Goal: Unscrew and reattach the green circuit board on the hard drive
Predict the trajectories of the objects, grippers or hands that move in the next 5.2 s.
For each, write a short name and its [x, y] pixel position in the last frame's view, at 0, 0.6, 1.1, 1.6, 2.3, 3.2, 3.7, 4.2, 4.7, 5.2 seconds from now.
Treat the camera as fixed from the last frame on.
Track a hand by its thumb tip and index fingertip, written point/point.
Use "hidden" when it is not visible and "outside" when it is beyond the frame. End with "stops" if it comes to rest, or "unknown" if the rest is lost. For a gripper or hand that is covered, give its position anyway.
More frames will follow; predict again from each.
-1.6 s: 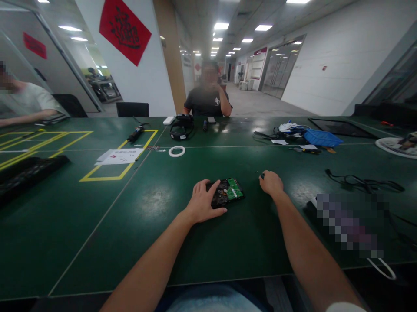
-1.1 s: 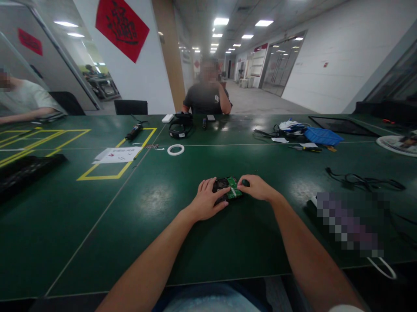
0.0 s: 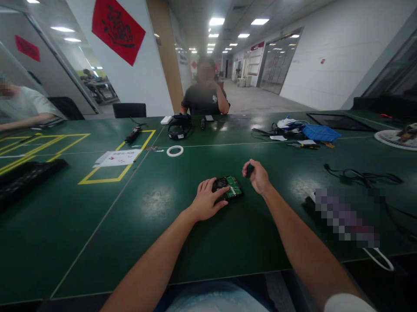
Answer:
right hand: [253, 159]/[249, 168] [251, 162]/[247, 173] [251, 162]/[247, 174] [251, 162]/[247, 174] [253, 162]/[245, 170] [251, 164]/[246, 167] [251, 164]/[246, 168] [249, 166]/[243, 171] [244, 167]/[236, 169] [251, 162]/[244, 161]

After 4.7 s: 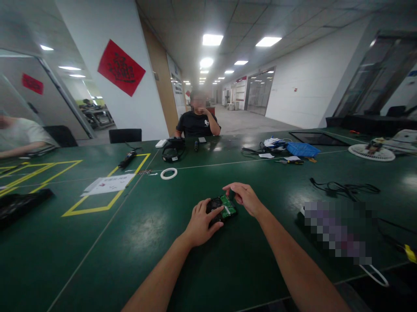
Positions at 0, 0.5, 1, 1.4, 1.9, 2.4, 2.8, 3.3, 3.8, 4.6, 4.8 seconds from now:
dark green-handled screwdriver: [231, 195] [235, 189] [234, 193] [231, 191] [235, 193] [236, 192] [236, 192] [236, 187] [239, 187] [248, 189] [250, 189]
left hand: [221, 223]/[223, 207] [220, 223]/[223, 206] [221, 223]/[223, 206] [220, 223]/[223, 207] [220, 222]/[223, 207] [219, 222]/[224, 207] [220, 222]/[223, 207] [221, 220]/[223, 206] [220, 219]/[220, 204] [217, 220]/[215, 201] [217, 220]/[215, 202]
right hand: [232, 186]/[225, 188] [237, 181]/[232, 180] [235, 184]/[231, 184] [234, 184]/[230, 183] [235, 184]/[234, 185] [237, 185]/[233, 183] [237, 183]/[234, 183] [233, 184]/[235, 180] [231, 186]/[237, 187] [248, 189]/[246, 186] [248, 188]/[249, 188]

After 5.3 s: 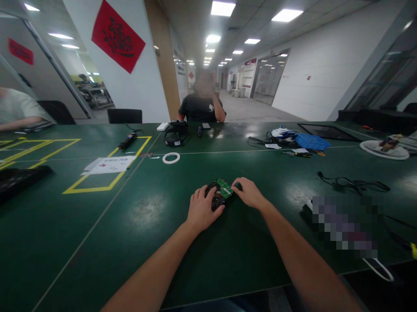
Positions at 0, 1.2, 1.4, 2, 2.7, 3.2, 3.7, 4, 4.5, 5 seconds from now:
hard drive with green circuit board: [219, 194] [218, 193] [218, 193] [218, 193] [222, 202] stops
dark green-handled screwdriver: [238, 186] [240, 185] [237, 188] [241, 182] [243, 173] stops
left hand: [221, 205]/[216, 187] [222, 204]/[214, 188] [222, 204]/[214, 188] [222, 204]/[214, 187] [204, 200]/[215, 185] [206, 203]/[219, 190] stops
right hand: [233, 186]/[234, 186] [235, 186]/[234, 186] [231, 189]/[232, 190] [235, 182]/[237, 184] [239, 175]/[243, 165] [234, 177]/[239, 165] [234, 177]/[240, 164] [236, 176]/[239, 161] [237, 174]/[241, 165] [239, 174]/[241, 167]

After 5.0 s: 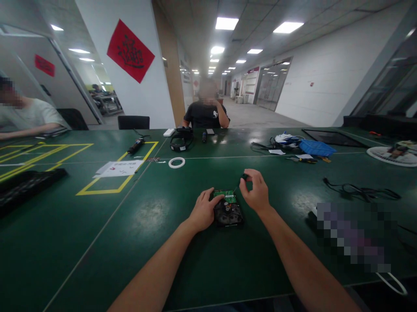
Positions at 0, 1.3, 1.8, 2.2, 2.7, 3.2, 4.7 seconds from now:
dark green-handled screwdriver: [244, 178] [242, 178] [243, 179] [243, 180] [243, 175] [245, 179] [242, 189]
left hand: [211, 208]/[223, 195] [212, 208]/[223, 195] [212, 207]/[224, 195] [211, 207]/[223, 195] [211, 207]/[223, 195] [210, 208]/[223, 195] [225, 219]/[225, 200]
right hand: [243, 180]/[244, 173] [240, 179]/[240, 172] [239, 179]/[242, 172] [239, 179]/[242, 171] [240, 178]/[245, 169] [238, 179]/[245, 170] [238, 190]/[238, 190]

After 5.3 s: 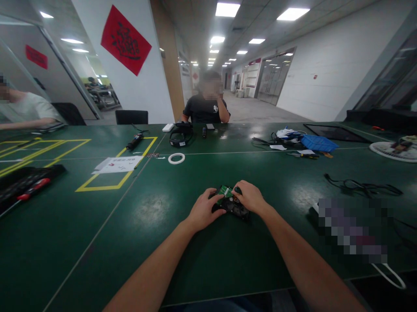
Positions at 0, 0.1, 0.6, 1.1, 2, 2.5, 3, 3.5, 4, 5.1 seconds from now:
dark green-handled screwdriver: [237, 191] [237, 191] [238, 192] [244, 184] [246, 178] [244, 180] [242, 175] [248, 179] [245, 177] [243, 175]
right hand: [233, 191]/[235, 192] [233, 191]/[235, 192] [233, 191]/[236, 194] [238, 183]/[239, 184] [241, 178]/[242, 175] [241, 178]/[242, 167] [240, 179]/[241, 167] [242, 179]/[243, 169] stops

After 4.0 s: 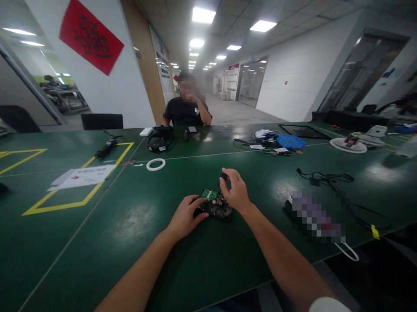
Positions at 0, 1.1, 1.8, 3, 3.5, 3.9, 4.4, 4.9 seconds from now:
left hand: [207, 213]/[208, 199] [207, 213]/[208, 198] [207, 213]/[207, 198] [206, 213]/[207, 198] [207, 214]/[207, 198] [207, 213]/[207, 198] [206, 209]/[207, 192] [196, 196]/[195, 188]

